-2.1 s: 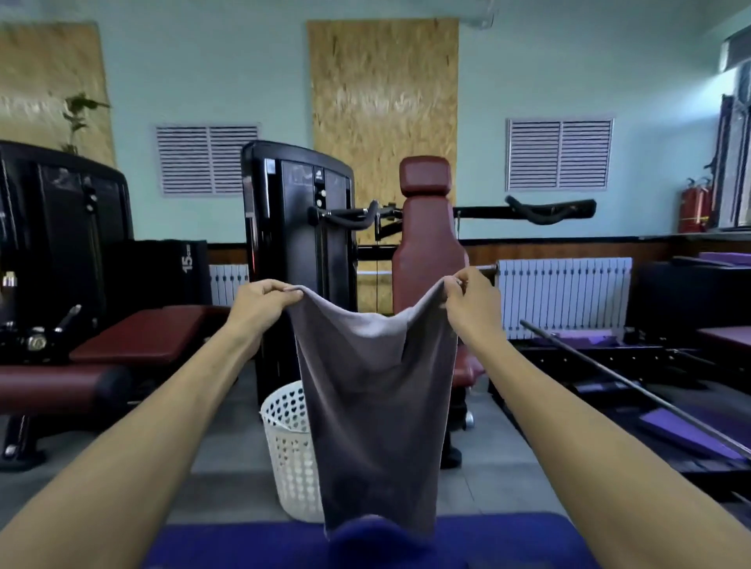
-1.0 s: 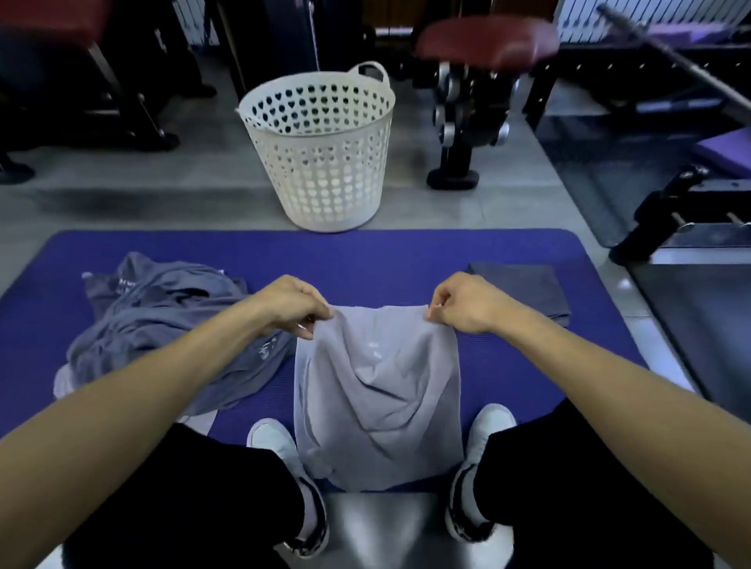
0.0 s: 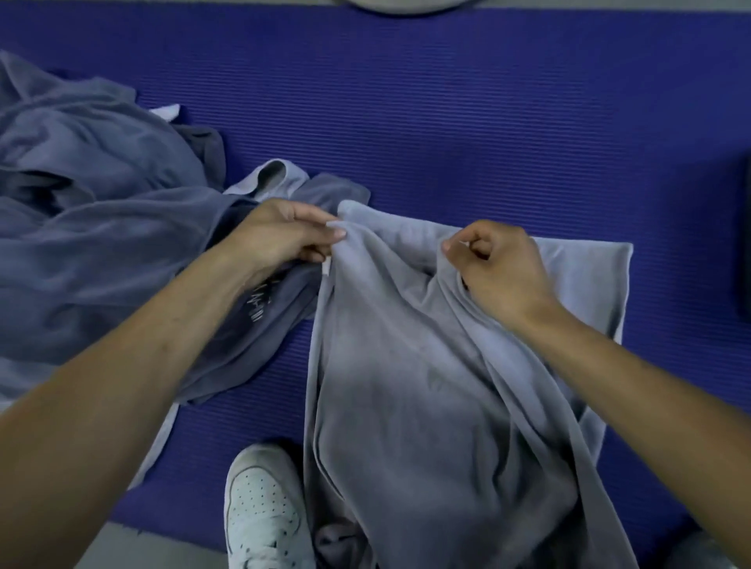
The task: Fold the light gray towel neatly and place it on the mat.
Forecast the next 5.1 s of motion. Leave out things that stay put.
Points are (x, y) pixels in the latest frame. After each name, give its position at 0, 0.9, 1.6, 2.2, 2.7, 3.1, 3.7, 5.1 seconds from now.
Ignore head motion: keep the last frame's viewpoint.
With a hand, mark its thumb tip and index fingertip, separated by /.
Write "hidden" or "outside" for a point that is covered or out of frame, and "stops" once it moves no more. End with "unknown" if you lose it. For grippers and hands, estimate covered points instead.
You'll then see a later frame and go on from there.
light gray towel: (458, 405) (460, 403) (501, 430) (509, 431) (503, 434) (496, 440) outside hidden
left hand: (345, 237)/(346, 232) (355, 207)/(342, 204) (568, 263)/(545, 271) (564, 285)/(553, 289) (566, 281)/(552, 286) (557, 279)/(544, 287) unknown
right hand: (448, 240)/(450, 255) (446, 239)/(445, 253) (622, 264)/(631, 274) (605, 246)/(613, 254) (620, 246)/(628, 253) (623, 255)/(632, 258) unknown

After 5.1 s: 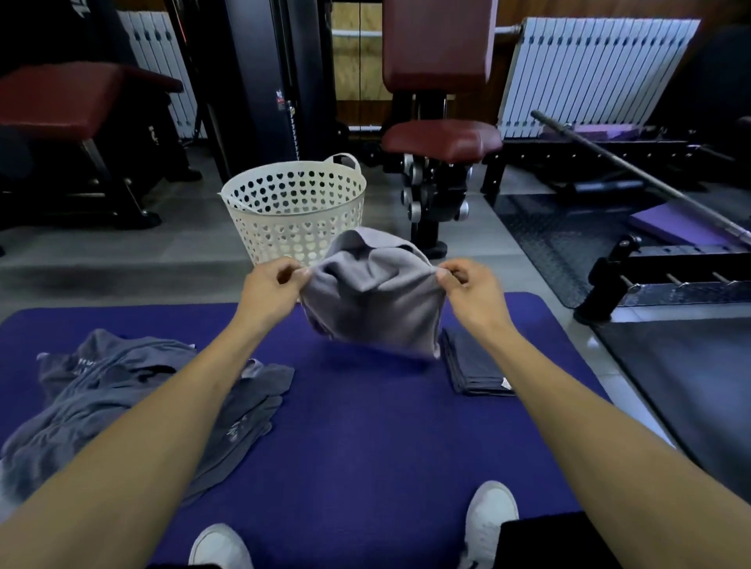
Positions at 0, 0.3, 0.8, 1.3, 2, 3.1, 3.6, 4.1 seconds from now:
light gray towel: (373, 293) (357, 389) (359, 487) (354, 486) (357, 462) (370, 469) (374, 471) (371, 477)
left hand: (308, 272)/(308, 279) (285, 412)/(281, 425) (291, 528)/(278, 539) (296, 417)/(289, 428) (298, 387)/(297, 394) (389, 412)/(386, 401) (386, 402)/(378, 390) (384, 398)/(378, 393)
right hand: (441, 271)/(433, 278) (432, 402)/(429, 411) (429, 524)/(424, 537) (379, 402)/(373, 409) (334, 402)/(334, 399) (413, 390)/(418, 384) (422, 390)/(433, 393) (433, 394)/(423, 384)

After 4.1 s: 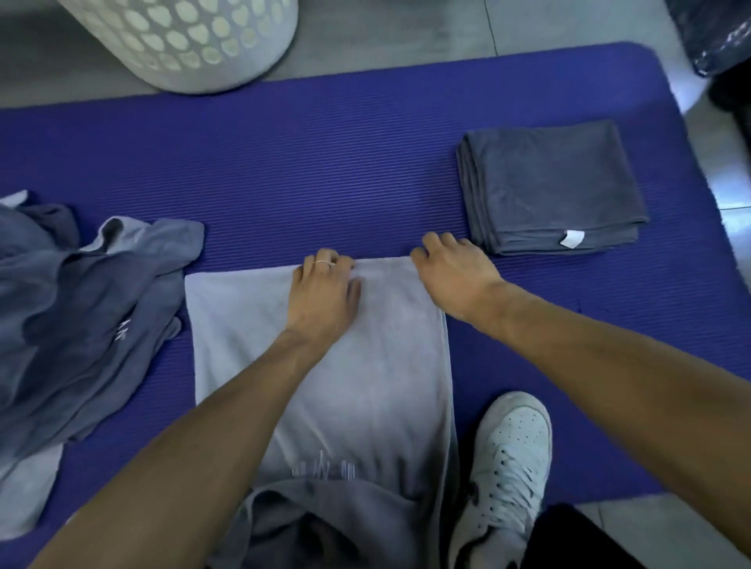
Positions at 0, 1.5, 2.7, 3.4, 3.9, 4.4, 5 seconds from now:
light gray towel: (334, 405) (313, 498) (298, 447) (287, 423) (283, 415) (272, 437) outside
left hand: (355, 277)/(346, 267) outside outside outside outside outside outside
right hand: (438, 271)/(422, 251) outside outside outside/(323, 566) outside/(325, 560) outside/(320, 558) outside

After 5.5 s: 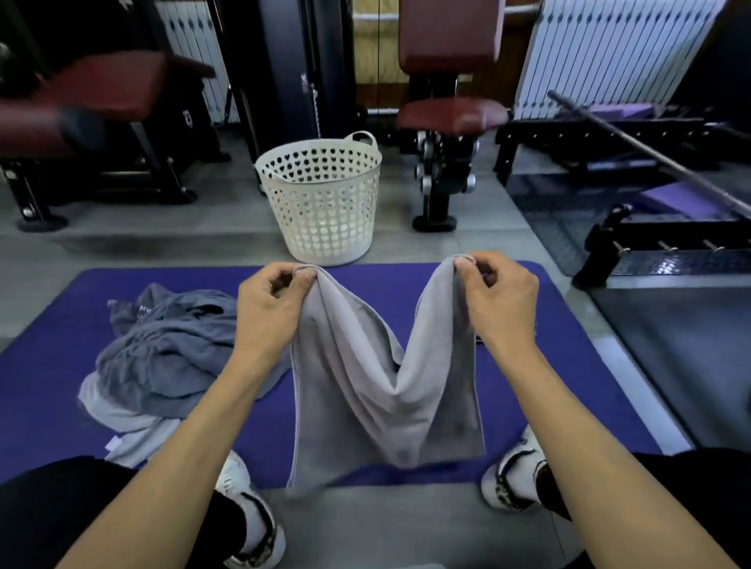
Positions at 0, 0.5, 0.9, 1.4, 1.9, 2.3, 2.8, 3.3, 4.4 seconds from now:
light gray towel: (385, 375) (380, 265) (367, 291) (356, 388) (356, 367) (363, 368) (376, 373) (388, 376) (386, 374)
left hand: (309, 270)/(311, 275) (313, 204)/(315, 211) (305, 317)/(304, 325) (299, 395)/(295, 403) (402, 390)/(406, 382) (396, 370)/(395, 375) (400, 344)/(399, 346) (421, 342)/(420, 345) (417, 332)/(413, 334)
right hand: (466, 258)/(459, 260) (454, 202)/(449, 213) (435, 311)/(434, 320) (419, 388)/(421, 398) (400, 380)/(398, 381) (411, 395)/(409, 392) (427, 396)/(431, 400) (428, 399)/(440, 413) (440, 404)/(439, 414)

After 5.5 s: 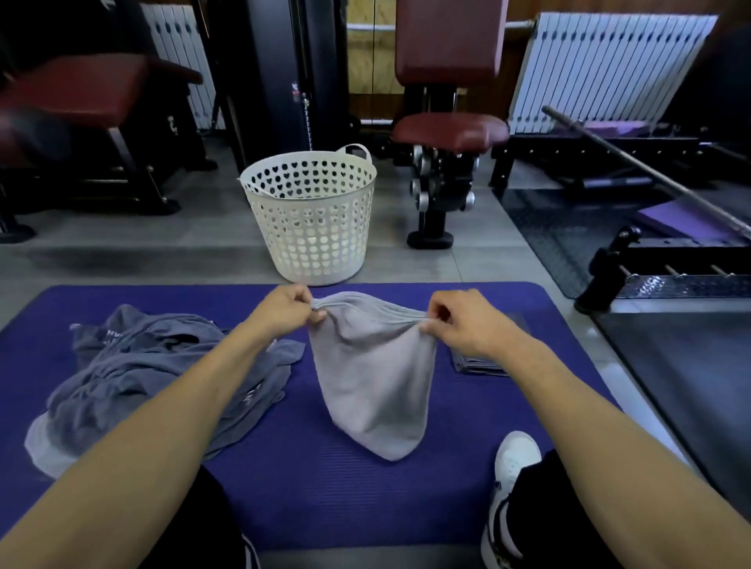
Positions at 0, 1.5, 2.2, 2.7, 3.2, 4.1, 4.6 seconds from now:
light gray towel: (375, 366) (371, 355) (377, 367) (407, 365) (393, 388) (383, 363) (377, 493)
left hand: (323, 315)/(311, 312) (340, 287)/(328, 286) (343, 302)/(334, 298) (343, 312)/(335, 308) (342, 314)/(343, 316) (330, 378)/(332, 375) (324, 498)/(320, 502)
right hand: (425, 323)/(438, 326) (465, 336)/(460, 338) (477, 344)/(466, 342) (475, 320)/(475, 326) (466, 324)/(465, 324) (442, 381)/(442, 384) (440, 494)/(446, 499)

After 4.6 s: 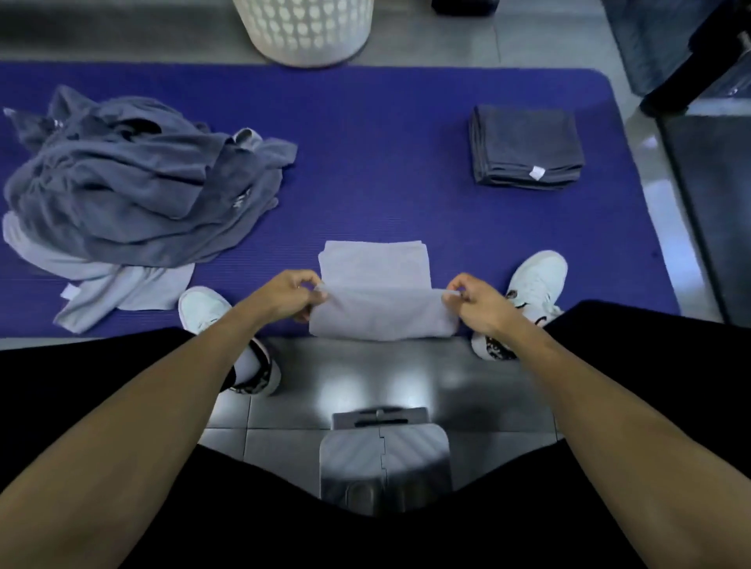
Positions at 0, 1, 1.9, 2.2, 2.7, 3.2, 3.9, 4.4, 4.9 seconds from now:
light gray towel: (379, 293) (377, 278) (376, 283) (376, 283) (376, 269) (493, 270) (534, 253) (539, 246) (546, 243)
left hand: (324, 296)/(320, 299) (328, 246)/(328, 248) (350, 275)/(340, 250) (352, 332)/(355, 315) (353, 290)/(356, 282) (465, 265)/(459, 229) (508, 214)/(493, 200) (503, 206)/(505, 201) (433, 229)/(436, 221)
right hand: (445, 295)/(451, 300) (418, 233)/(419, 234) (397, 274)/(404, 250) (410, 322)/(408, 303) (423, 301)/(415, 284) (548, 238)/(553, 237) (577, 214)/(587, 220) (587, 232)/(589, 233) (490, 212)/(490, 208)

